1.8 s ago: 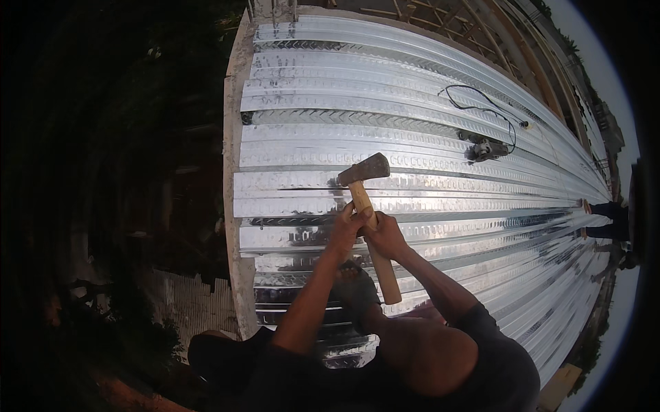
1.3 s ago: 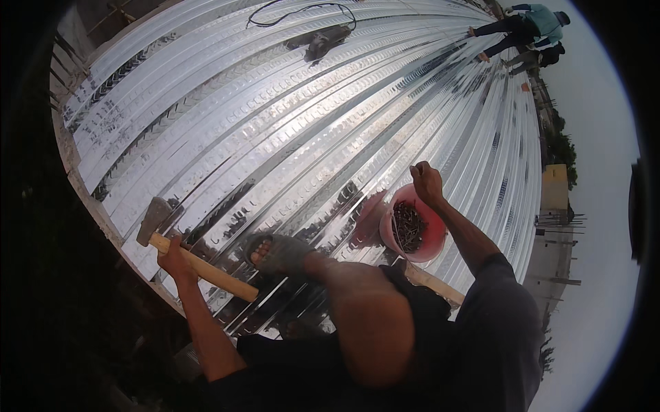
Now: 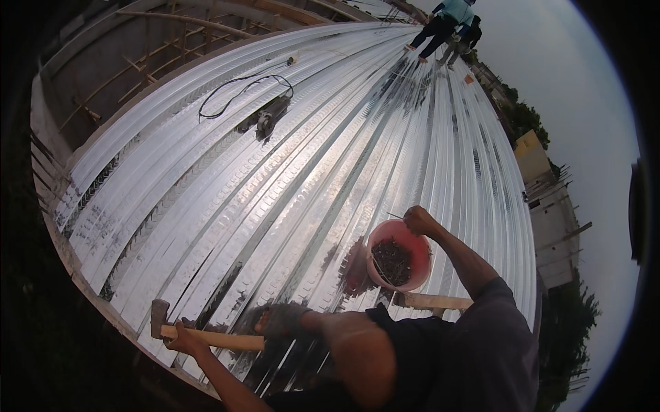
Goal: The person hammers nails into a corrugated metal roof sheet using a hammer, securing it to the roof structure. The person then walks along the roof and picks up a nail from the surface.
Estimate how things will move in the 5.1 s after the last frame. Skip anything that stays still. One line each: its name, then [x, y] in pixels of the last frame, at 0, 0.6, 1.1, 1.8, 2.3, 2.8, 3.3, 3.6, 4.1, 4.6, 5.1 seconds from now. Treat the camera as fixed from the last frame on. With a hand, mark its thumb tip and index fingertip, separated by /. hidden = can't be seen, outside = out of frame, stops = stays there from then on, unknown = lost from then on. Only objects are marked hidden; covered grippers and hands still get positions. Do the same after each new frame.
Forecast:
hatchet-style hammer with wooden handle: [196, 336] [197, 325] [189, 304] [167, 178] [159, 170] [166, 174] [175, 173] [170, 165] [181, 162] [177, 156] [144, 155]
steel nail: [396, 216] [203, 287] [179, 290] hidden hidden hidden hidden hidden hidden hidden hidden
left hand: [176, 323]/[167, 335] [180, 308]/[178, 302] [165, 285]/[173, 286] [93, 308]/[99, 310] [79, 301]/[83, 303] [109, 247]/[104, 246] [107, 233]/[106, 237] [103, 235]/[101, 233] [114, 235]/[111, 232] stops
right hand: [404, 220]/[408, 222] [223, 282]/[225, 288] [193, 301]/[193, 299] [191, 191]/[193, 184] [172, 186]/[175, 180] [180, 188]/[183, 182] [185, 188]/[190, 182] [177, 181]/[184, 173] [191, 178]/[196, 171] [185, 168]/[193, 160] [156, 144]/[160, 130]

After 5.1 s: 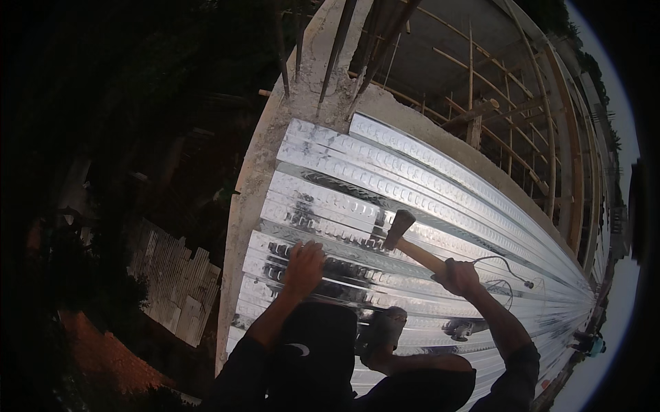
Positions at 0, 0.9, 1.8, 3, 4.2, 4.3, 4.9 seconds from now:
hatchet-style hammer with wooden handle: [421, 255] [348, 187] [299, 245] [260, 198] [332, 180] [339, 174] [309, 155]
left hand: [323, 259]/[322, 252] [311, 269]/[307, 266] [267, 405]/[272, 403] [279, 395]/[275, 396] [277, 399]/[274, 400] [254, 399]/[258, 403] [275, 183]/[272, 176]
right hand: [434, 280]/[451, 270] [358, 219]/[357, 201] [327, 256]/[321, 244] [314, 225]/[310, 190] [342, 201]/[345, 181] [346, 196]/[353, 177] [301, 172]/[317, 163]

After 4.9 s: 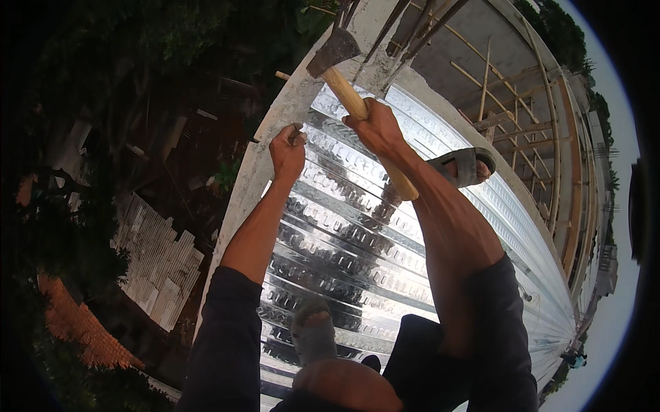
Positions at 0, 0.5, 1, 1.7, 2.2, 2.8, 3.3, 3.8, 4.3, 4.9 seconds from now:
hatchet-style hammer with wooden handle: [355, 105] [365, 149] [420, 169] [403, 96] [349, 136] [346, 137] [338, 129] [345, 115] [347, 109] [358, 122]
steel nail: [296, 135] [319, 125] [338, 117] [309, 117] [312, 121] [311, 124] [315, 124] [311, 125] stops
left hand: [304, 136]/[301, 129] [299, 144]/[300, 142] [327, 125]/[328, 127] [307, 121]/[305, 116] [308, 126]/[307, 121] [307, 131]/[309, 125] [309, 133]/[312, 126] [306, 130]/[307, 123] [305, 131]/[306, 127] [247, 140]/[234, 137]
right hand: [345, 120]/[360, 117] [357, 160]/[366, 156] [414, 174]/[419, 165] [415, 122]/[422, 119] [341, 148]/[358, 155] [340, 152]/[355, 153] [340, 152]/[351, 145] [342, 139]/[354, 134] [339, 135]/[353, 131] [342, 141]/[356, 135]

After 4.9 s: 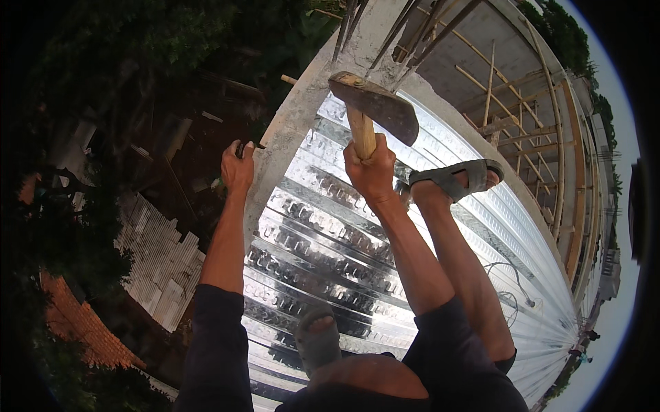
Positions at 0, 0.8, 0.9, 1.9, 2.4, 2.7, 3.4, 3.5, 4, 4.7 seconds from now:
hatchet-style hammer with wooden handle: [362, 128] [384, 85] [404, 91] [426, 90] [446, 100] [335, 134] [443, 114] [342, 152] [349, 152] [336, 124]
left hand: [251, 145]/[239, 142] [244, 174]/[237, 184] [242, 177]/[236, 187] [242, 175]/[235, 187] [243, 174]/[236, 185] [245, 172]/[238, 181] [244, 175]/[238, 187] [242, 176]/[233, 182] [247, 171]/[240, 180] [246, 175]/[240, 183]
right hand: [346, 147]/[361, 141] [349, 128]/[365, 123] [351, 124]/[368, 119] [364, 112]/[380, 111] [363, 111]/[379, 110] [349, 156]/[359, 147] [361, 120]/[380, 115] [348, 167]/[358, 154] [354, 166]/[364, 158] [341, 155]/[351, 146]

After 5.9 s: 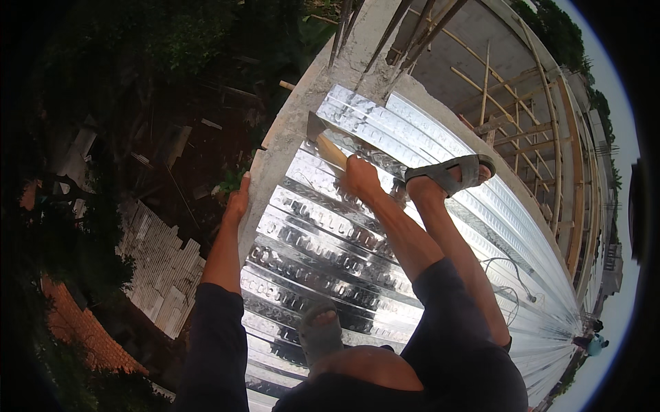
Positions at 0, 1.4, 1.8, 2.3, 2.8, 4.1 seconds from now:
hatchet-style hammer with wooden handle: [334, 154] [467, 190] [494, 202] [418, 233] [402, 200] [401, 189]
left hand: [250, 171]/[240, 176] [252, 176]/[247, 182] [254, 176]/[250, 190] [302, 219]/[291, 202] [347, 240]/[339, 219] outside
right hand: [346, 174]/[352, 163] [484, 207]/[486, 194] [506, 227]/[512, 215] [431, 253]/[442, 244] [417, 216]/[422, 208] [411, 206]/[417, 199]

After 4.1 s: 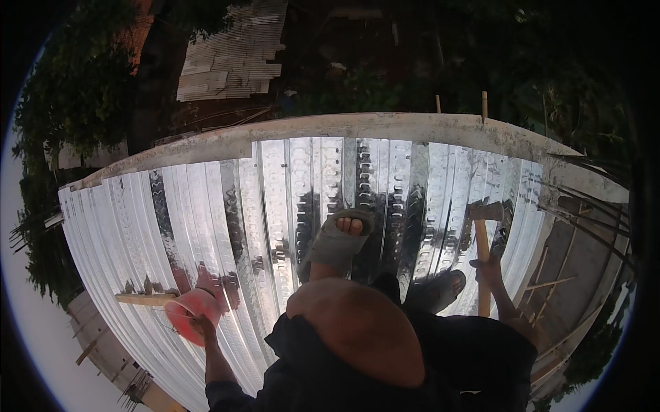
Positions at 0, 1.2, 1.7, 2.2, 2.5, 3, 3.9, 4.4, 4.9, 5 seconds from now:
hatchet-style hammer with wooden handle: [483, 247] hidden [483, 243] [470, 246] [469, 246] [479, 246] [487, 193] [488, 194] [499, 197] [487, 193]
red bucket of nails: [193, 315] [181, 312] [220, 298] stops
steel nail: hidden hidden hidden hidden [166, 298] [475, 153] [467, 159] stops
left hand: [197, 314]/[195, 316] [227, 295]/[230, 295] [203, 278]/[203, 279] [190, 289]/[186, 289] [179, 295]/[170, 290] [476, 156]/[473, 149] [468, 158]/[468, 155] stops
right hand: [473, 262]/[480, 264] [473, 245]/[476, 247] [467, 256]/[471, 258] [463, 257]/[461, 258] [461, 256]/[460, 259] [470, 263]/[473, 260] [481, 210]/[487, 208] [483, 209]/[490, 210] [487, 207]/[496, 208] [480, 210]/[486, 213]

